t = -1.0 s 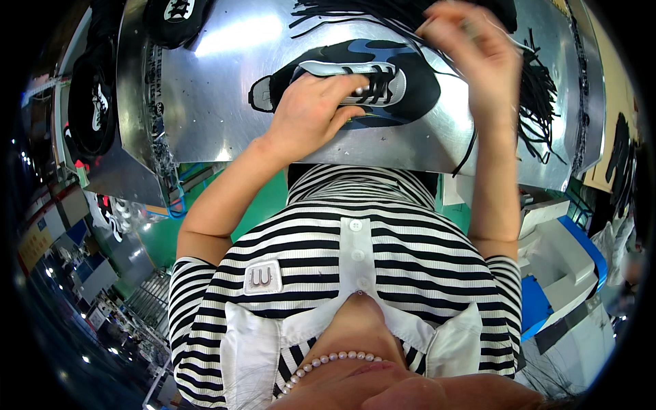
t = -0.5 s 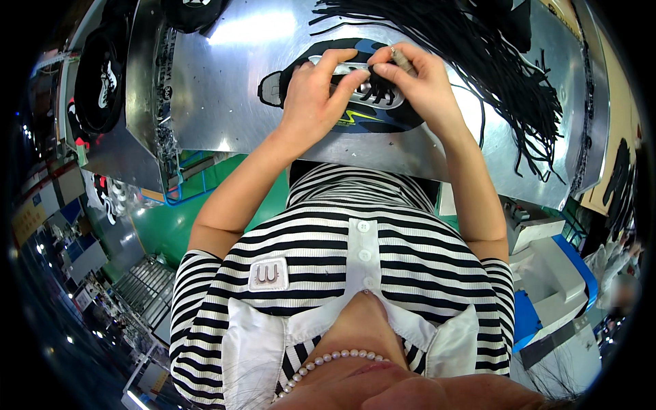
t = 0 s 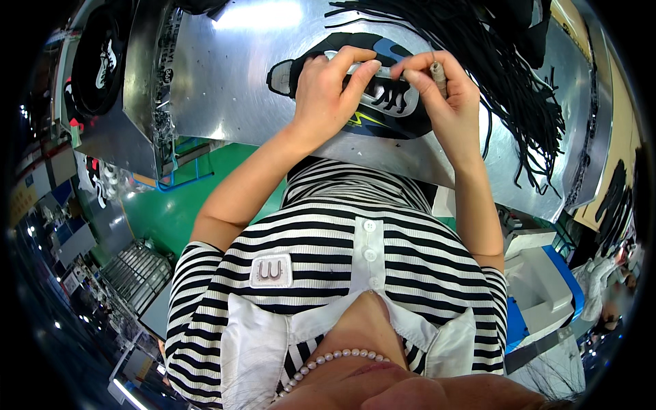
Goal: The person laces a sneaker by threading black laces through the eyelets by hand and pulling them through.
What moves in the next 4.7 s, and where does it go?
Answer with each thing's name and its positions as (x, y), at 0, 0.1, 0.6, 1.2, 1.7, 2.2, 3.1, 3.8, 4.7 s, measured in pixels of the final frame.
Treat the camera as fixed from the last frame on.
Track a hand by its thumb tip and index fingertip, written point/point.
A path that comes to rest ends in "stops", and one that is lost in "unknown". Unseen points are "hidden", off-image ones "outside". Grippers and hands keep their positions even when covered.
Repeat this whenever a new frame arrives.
black and blue sneaker upper: (359, 85) (360, 85) (360, 86) (372, 93) (371, 74) (371, 75) (376, 62) (373, 74) (377, 69)
small lacing hook tool: (437, 72) (412, 83) (409, 71) (411, 76) (413, 80) (431, 95) (376, 173) (414, 91) (401, 99)
black shoelace: (387, 92) (385, 95) (391, 96) (377, 102) (383, 71) (388, 71) (380, 58) (390, 64) (393, 64)
left hand: (371, 69)/(370, 59) (370, 69)/(370, 60) (381, 85)/(375, 61) (371, 81)/(379, 47) (373, 63)/(355, 26) (370, 63)/(366, 33) (364, 26)/(363, 18) (358, 90)/(360, 71) (372, 96)/(374, 77)
right hand: (403, 76)/(400, 75) (392, 84)/(390, 85) (406, 77)/(408, 67) (379, 87)/(390, 66) (403, 80)/(410, 70) (407, 82)/(412, 67) (367, 146)/(355, 131) (386, 83)/(391, 86) (392, 100)/(400, 98)

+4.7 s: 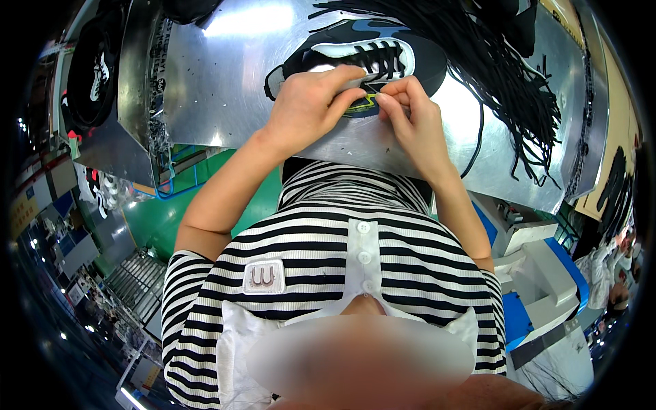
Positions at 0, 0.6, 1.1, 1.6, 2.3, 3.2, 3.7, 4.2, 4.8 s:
black and blue sneaker upper: (361, 68) (368, 90) (363, 88) (361, 84) (361, 77) (363, 75) (328, 57) (185, 1) outside
small lacing hook tool: (387, 96) (429, 65) (421, 68) (399, 58) (397, 60) (426, 53) (432, 40) (341, 58) (245, 98)
black shoelace: (377, 61) (388, 88) (383, 83) (377, 83) (374, 79) (383, 81) (360, 51) (189, 2) outside
black shoelace: (463, 83) (463, 83) (463, 83) (463, 83) (463, 83) (463, 83) (463, 83) (444, 58) (415, 69)
left hand: (358, 95)/(359, 75) (367, 121)/(366, 103) (356, 80)/(350, 77) (364, 59)/(358, 70) (367, 49)/(358, 60) (348, 57)/(351, 49) (265, 71)/(294, 46) outside outside
right hand: (379, 97)/(387, 95) (413, 60)/(416, 56) (400, 63)/(401, 56) (381, 64)/(384, 55) (377, 62)/(382, 57) (409, 52)/(406, 51) (418, 35)/(413, 38) (377, 31)/(375, 19) (266, 97)/(261, 90)

